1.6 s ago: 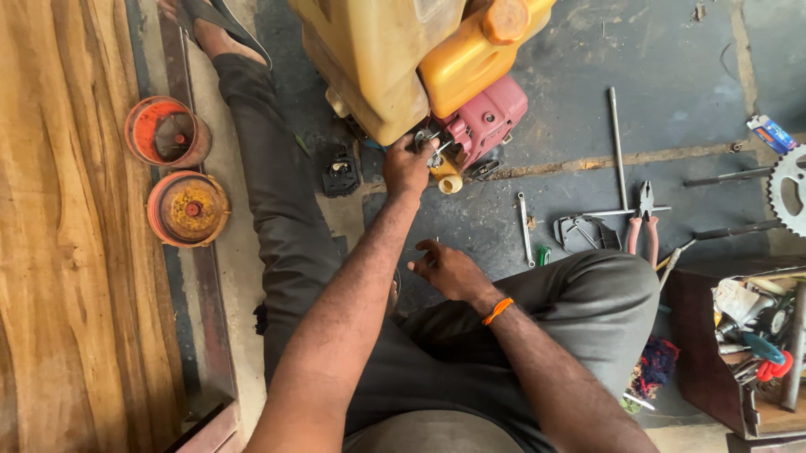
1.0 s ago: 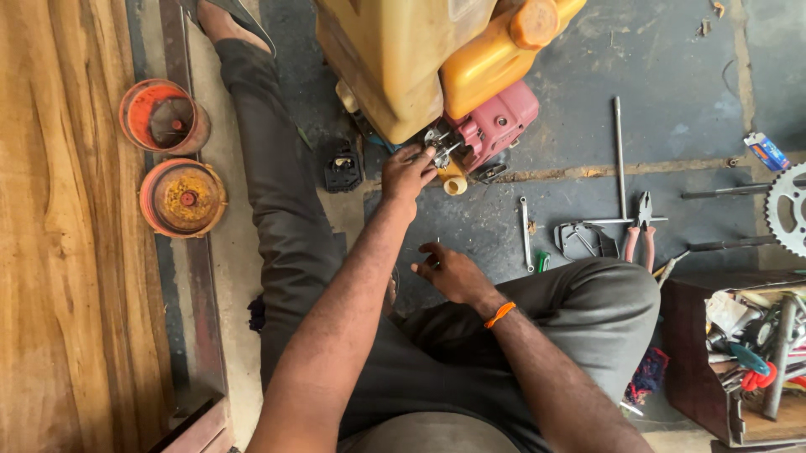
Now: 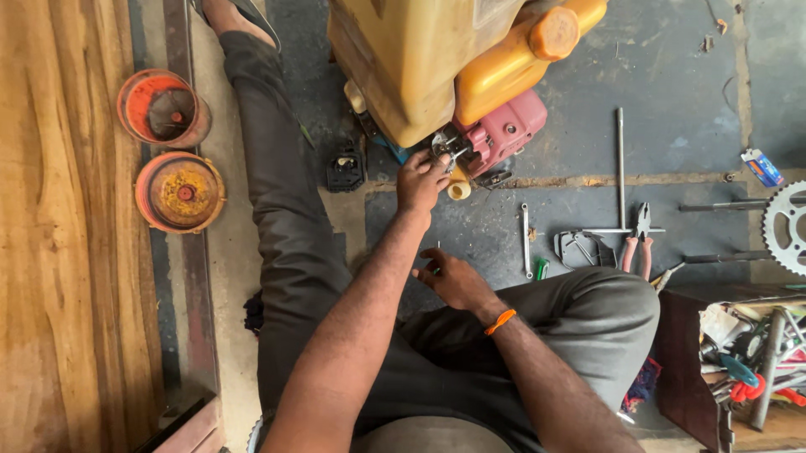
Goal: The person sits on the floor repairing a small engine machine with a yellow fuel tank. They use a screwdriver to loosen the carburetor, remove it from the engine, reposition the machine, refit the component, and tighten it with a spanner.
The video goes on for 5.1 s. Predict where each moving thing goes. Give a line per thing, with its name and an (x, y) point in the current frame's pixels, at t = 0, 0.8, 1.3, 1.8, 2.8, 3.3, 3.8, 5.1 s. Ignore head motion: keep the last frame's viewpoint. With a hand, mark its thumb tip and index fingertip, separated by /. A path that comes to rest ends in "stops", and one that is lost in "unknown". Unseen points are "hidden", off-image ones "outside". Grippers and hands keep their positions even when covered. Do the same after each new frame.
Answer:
black plastic carburetor air filter housing: (345, 169) (345, 169) (345, 169) (345, 169) (345, 169) (345, 169) (347, 166) (425, 241)
left hand: (447, 154)/(440, 146) (433, 158)/(437, 157) (439, 166)/(429, 159) (425, 168)/(402, 155) (456, 133)/(458, 132) (451, 139)/(455, 157) (356, 164)/(323, 154) (432, 262)/(424, 220)
right hand: (415, 274)/(426, 255) (415, 272)/(425, 254) (416, 273)/(425, 255) (433, 277)/(433, 261) (462, 154)/(446, 164) (466, 187)/(456, 188) (617, 297)/(668, 278) (442, 235)/(440, 241)

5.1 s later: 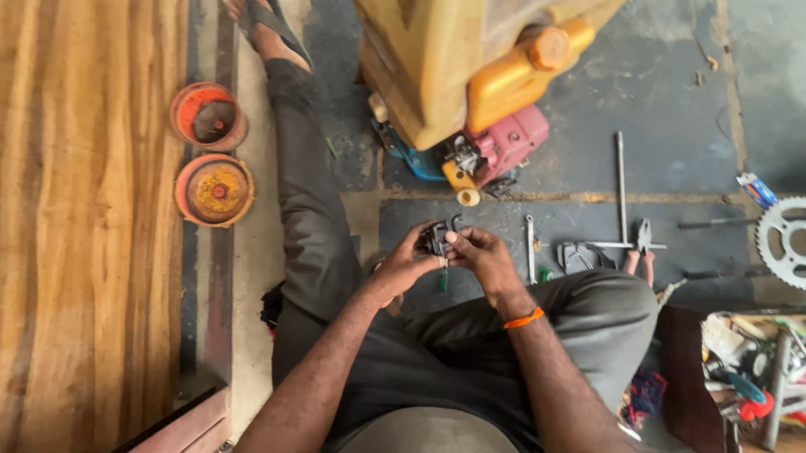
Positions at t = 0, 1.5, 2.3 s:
engine sprayer machine with yellow tank: (453, 82) (453, 82) (467, 43)
black plastic carburetor air filter housing: (436, 238) (481, 272) (481, 272)
left hand: (441, 260)/(435, 223) (469, 248)/(450, 243) outside
right hand: (451, 235)/(450, 242) (482, 215)/(485, 214) (475, 212)/(475, 205)

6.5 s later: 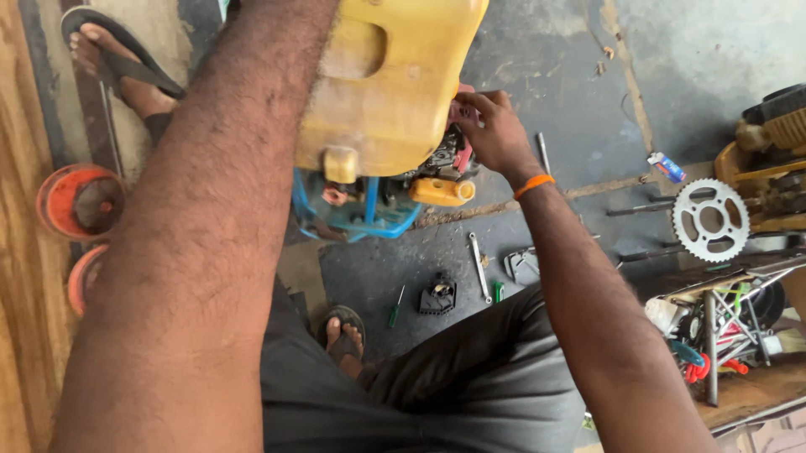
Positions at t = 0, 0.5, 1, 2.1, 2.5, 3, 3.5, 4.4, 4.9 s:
engine sprayer machine with yellow tank: (384, 113) (360, 135) (323, 168) (302, 165) stops
black plastic carburetor air filter housing: (437, 297) (437, 297) (432, 305) (352, 263) (362, 245) (370, 239) (368, 240) (372, 235) (372, 227)
right hand: (456, 117)/(460, 95) (429, 214)/(425, 177) (437, 292)/(445, 263) (390, 274)/(398, 258) (404, 282)/(415, 270) (399, 276)/(408, 260) (398, 273)/(408, 260) (400, 274)/(408, 259) (409, 266)/(416, 254)

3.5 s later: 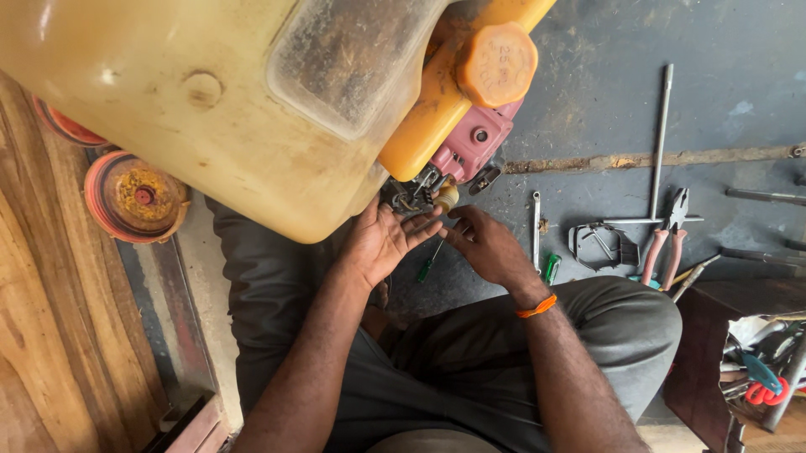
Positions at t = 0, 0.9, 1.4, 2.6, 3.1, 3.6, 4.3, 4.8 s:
black plastic carburetor air filter housing: (409, 195) (416, 191) (417, 179) (439, 181) (444, 180) (442, 180) (441, 176) (441, 172)
left hand: (374, 183)/(419, 186) (383, 184)/(403, 171) (387, 172)/(403, 164) (425, 161)/(438, 158) (428, 160)/(438, 153) (427, 173)/(436, 160) (427, 171)/(436, 158) (435, 173)/(439, 159)
right hand: (439, 232)/(453, 213) (441, 233)/(454, 212) (453, 224)/(464, 207) (471, 169)/(473, 170) (485, 170)/(479, 168) (479, 160)/(472, 156) (477, 172)/(472, 169) (481, 141)/(506, 87)

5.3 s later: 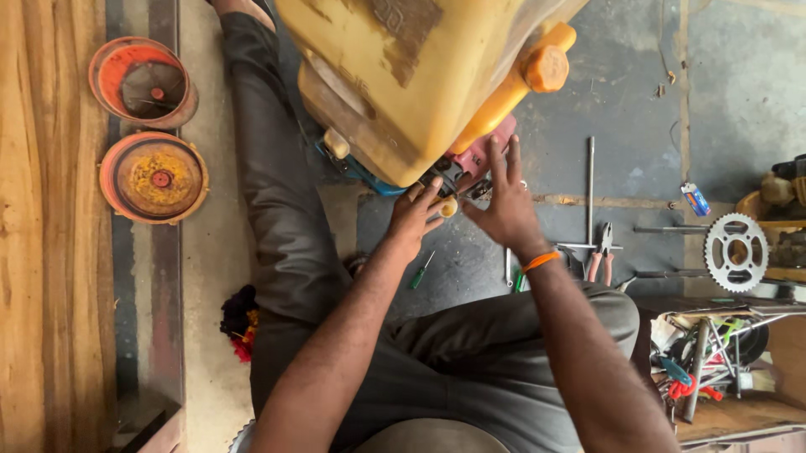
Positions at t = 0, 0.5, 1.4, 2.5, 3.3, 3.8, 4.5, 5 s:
black plastic carburetor air filter housing: (442, 176) (442, 177) (453, 193) (440, 176) stops
left hand: (438, 182)/(439, 184) (429, 189)/(436, 189) (416, 202)/(422, 195) (377, 213)/(376, 219) (427, 186)/(430, 190) (436, 175)/(429, 181) (438, 179)/(418, 184) (429, 188)/(421, 190)
right hand: (464, 204)/(498, 137) (450, 205)/(494, 147) (452, 196)/(442, 195) (572, 220)/(562, 218) (594, 274)/(608, 278) stops

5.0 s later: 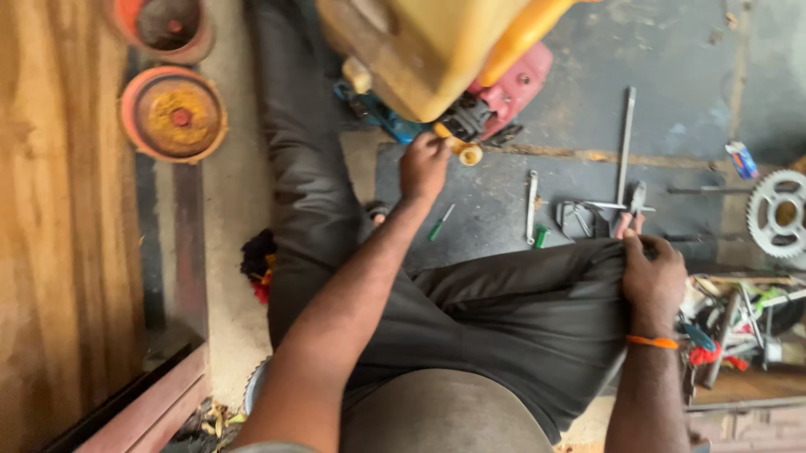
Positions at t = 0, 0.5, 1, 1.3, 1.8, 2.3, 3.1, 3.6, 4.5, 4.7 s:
black, yellow and red rag: (258, 266) (258, 266) (258, 266) (258, 266) (258, 266) (258, 266) (258, 266) (258, 266) (216, 261) (180, 263)
left hand: (452, 135)/(443, 138) (358, 147)/(342, 133) (336, 186)/(270, 149) (331, 184)/(269, 147) (241, 226)/(233, 200) (156, 259)/(163, 246) (331, 209)/(349, 202) (258, 233)/(263, 236) (209, 253)/(201, 247) (182, 255)/(168, 253)
right hand: (629, 231)/(643, 237) (615, 252)/(623, 238) (546, 258)/(569, 249) (439, 304)/(444, 286) (437, 265)/(424, 245) (453, 254)/(453, 225) (459, 252)/(461, 229) (448, 248)/(450, 225) (458, 252)/(460, 229) (458, 248)/(459, 225)

